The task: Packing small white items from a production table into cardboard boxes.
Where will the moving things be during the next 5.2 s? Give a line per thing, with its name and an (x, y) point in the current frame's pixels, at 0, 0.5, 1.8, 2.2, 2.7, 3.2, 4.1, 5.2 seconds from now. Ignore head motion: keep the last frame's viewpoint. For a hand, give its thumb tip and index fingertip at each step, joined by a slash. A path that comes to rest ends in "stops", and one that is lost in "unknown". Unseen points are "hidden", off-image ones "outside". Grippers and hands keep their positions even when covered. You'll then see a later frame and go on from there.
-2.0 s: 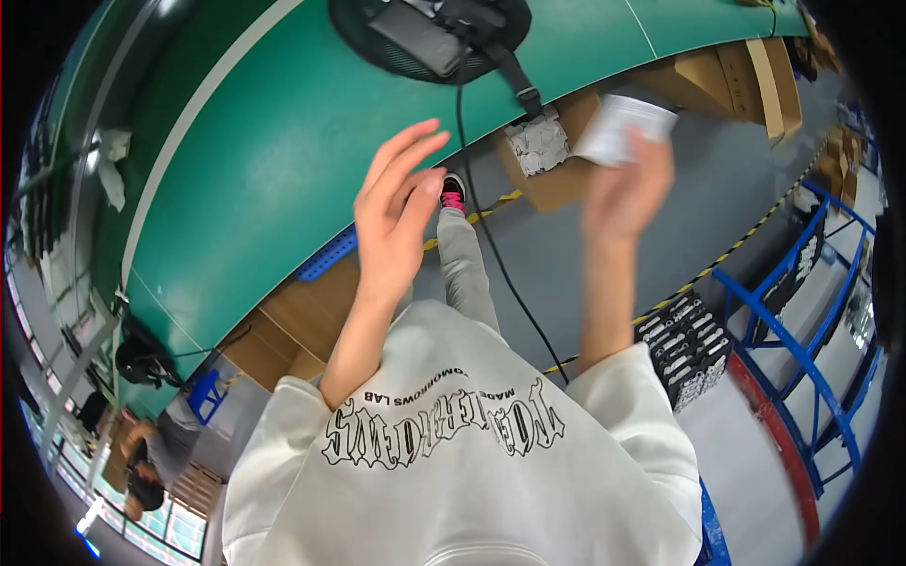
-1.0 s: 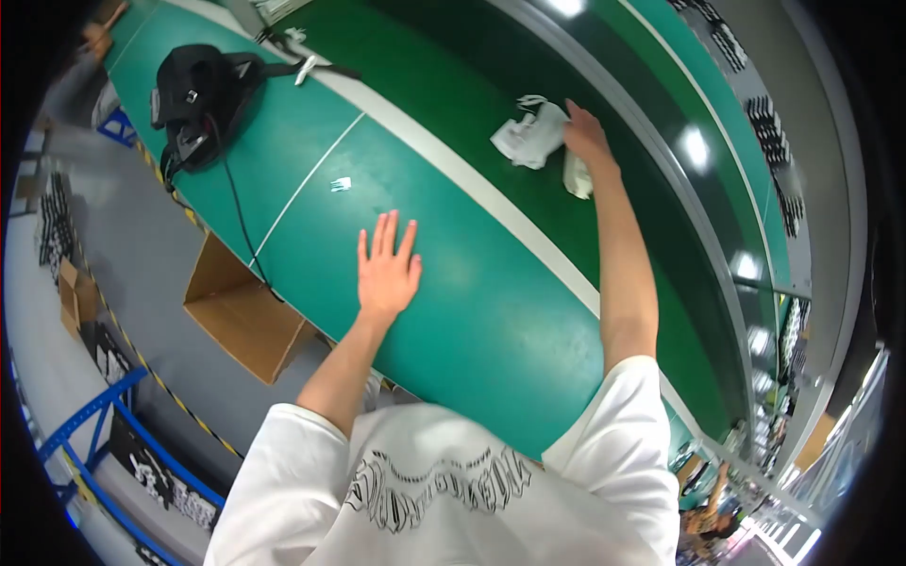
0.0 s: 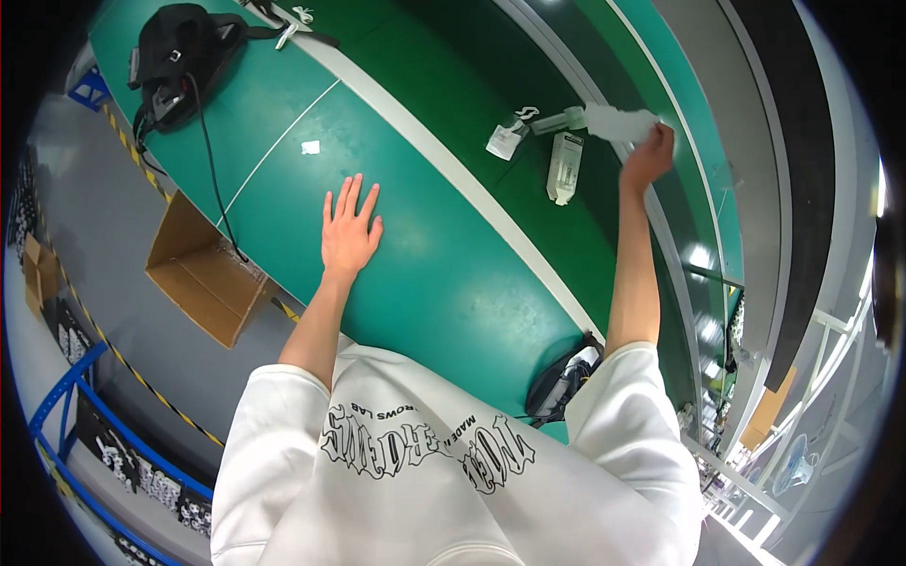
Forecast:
translucent white sleeve bag: (620, 123) (623, 252) (623, 252) (623, 252) (623, 252) (623, 252) (623, 252) hidden
white paper leaflet: (503, 141) (511, 154) (380, 298) (205, 369) (443, 423) (488, 445) hidden hidden
clear plastic tray: (515, 129) hidden (418, 263) (197, 272) hidden hidden hidden hidden
translucent white sleeve bag: hidden hidden hidden outside outside outside outside (429, 6)
right hand: (643, 124)/(642, 121) (533, 153)/(550, 149) (416, 269)/(425, 245) (217, 284)/(219, 258) (451, 391)/(456, 382) (497, 451)/(489, 443) (420, 78)/(437, 56) outside

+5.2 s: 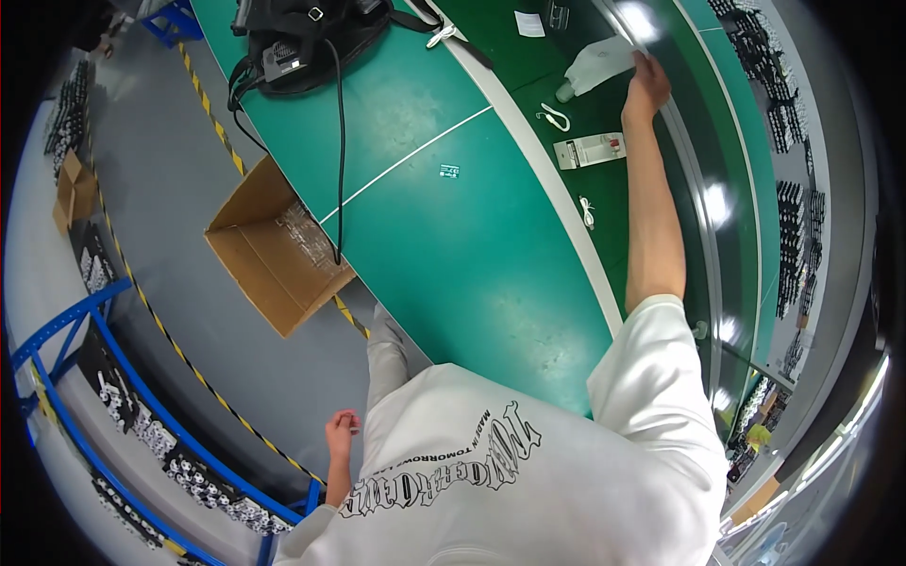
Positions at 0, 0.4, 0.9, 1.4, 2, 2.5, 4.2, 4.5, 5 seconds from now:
translucent white sleeve bag: (599, 64) (637, 121) (675, 237) stops
white paper leaflet: (529, 24) (529, 24) (563, 47) (481, 154) (350, 358) hidden hidden hidden hidden
clear plastic tray: (559, 17) (559, 17) (581, 36) (488, 137) (324, 363) hidden hidden hidden hidden
left hand: (347, 415)/(354, 413) (370, 371)/(378, 369) (366, 415)/(372, 412) (355, 392)/(362, 391) (323, 354)/(333, 316) (288, 252)/(286, 253) (477, 375)/(485, 369) (524, 404)/(533, 404) (468, 343)/(474, 346)
right hand: (626, 52)/(626, 50) (636, 73)/(649, 73) (551, 62)/(563, 46) (590, 48)/(608, 40) (347, 366)/(330, 329) (555, 395)/(536, 388) (498, 347)/(518, 324) (491, 344)/(508, 319) (482, 332)/(502, 305)

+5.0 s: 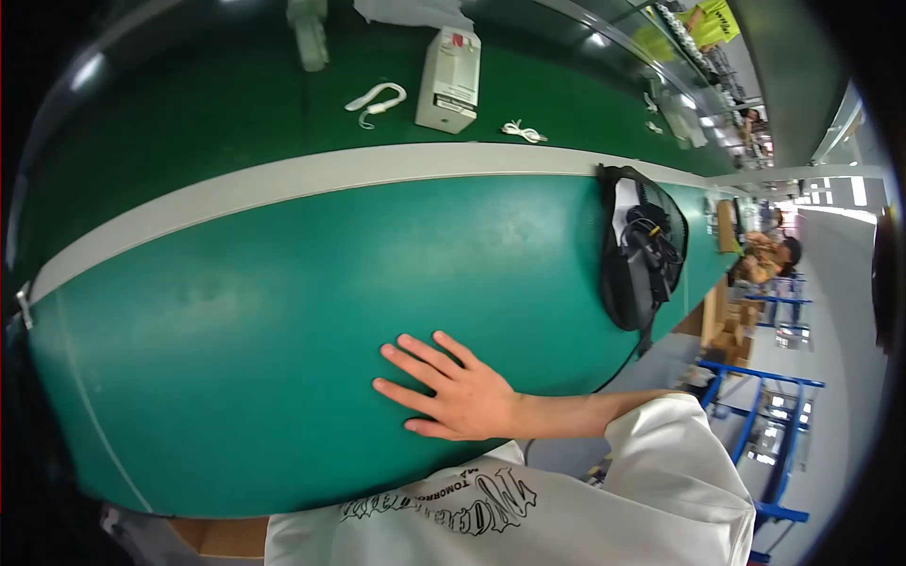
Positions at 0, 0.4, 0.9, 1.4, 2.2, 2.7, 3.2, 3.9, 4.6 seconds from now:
translucent white sleeve bag: hidden hidden hidden hidden (112, 95) (166, 54) stops
left hand: (452, 373)/(461, 363) (341, 416)/(347, 403) (368, 520)/(371, 507) (227, 287)/(238, 270) (277, 258)/(277, 256) (195, 238)/(218, 215) (229, 239)/(240, 214) (144, 304)/(164, 319) (94, 250)/(88, 243)
right hand: (414, 427)/(384, 384) (394, 425)/(362, 381) (182, 291)/(182, 272) unknown

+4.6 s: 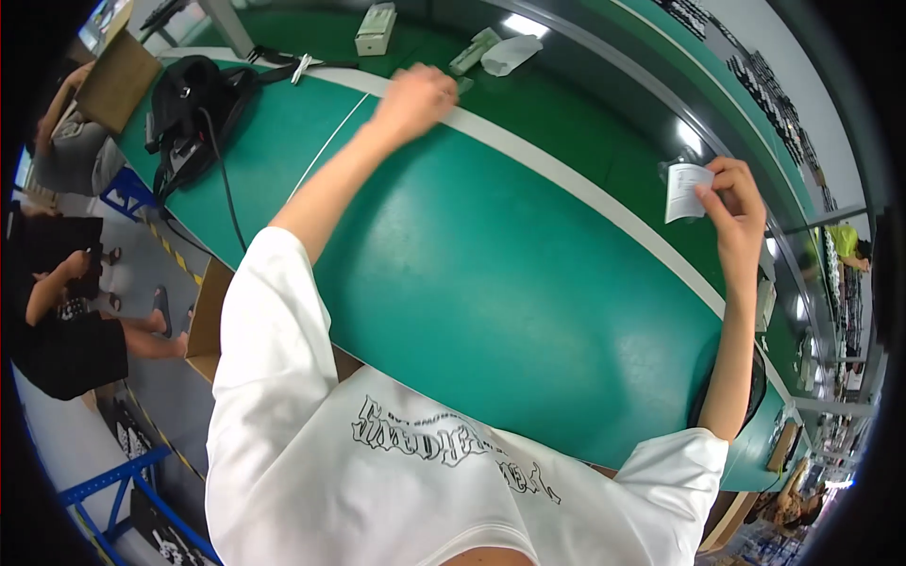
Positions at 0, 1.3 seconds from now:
white paper leaflet: (687, 192) (730, 539)
left hand: (458, 113)/(453, 103) (356, 260)/(357, 249)
right hand: (700, 188)/(711, 194) (736, 531)/(739, 530)

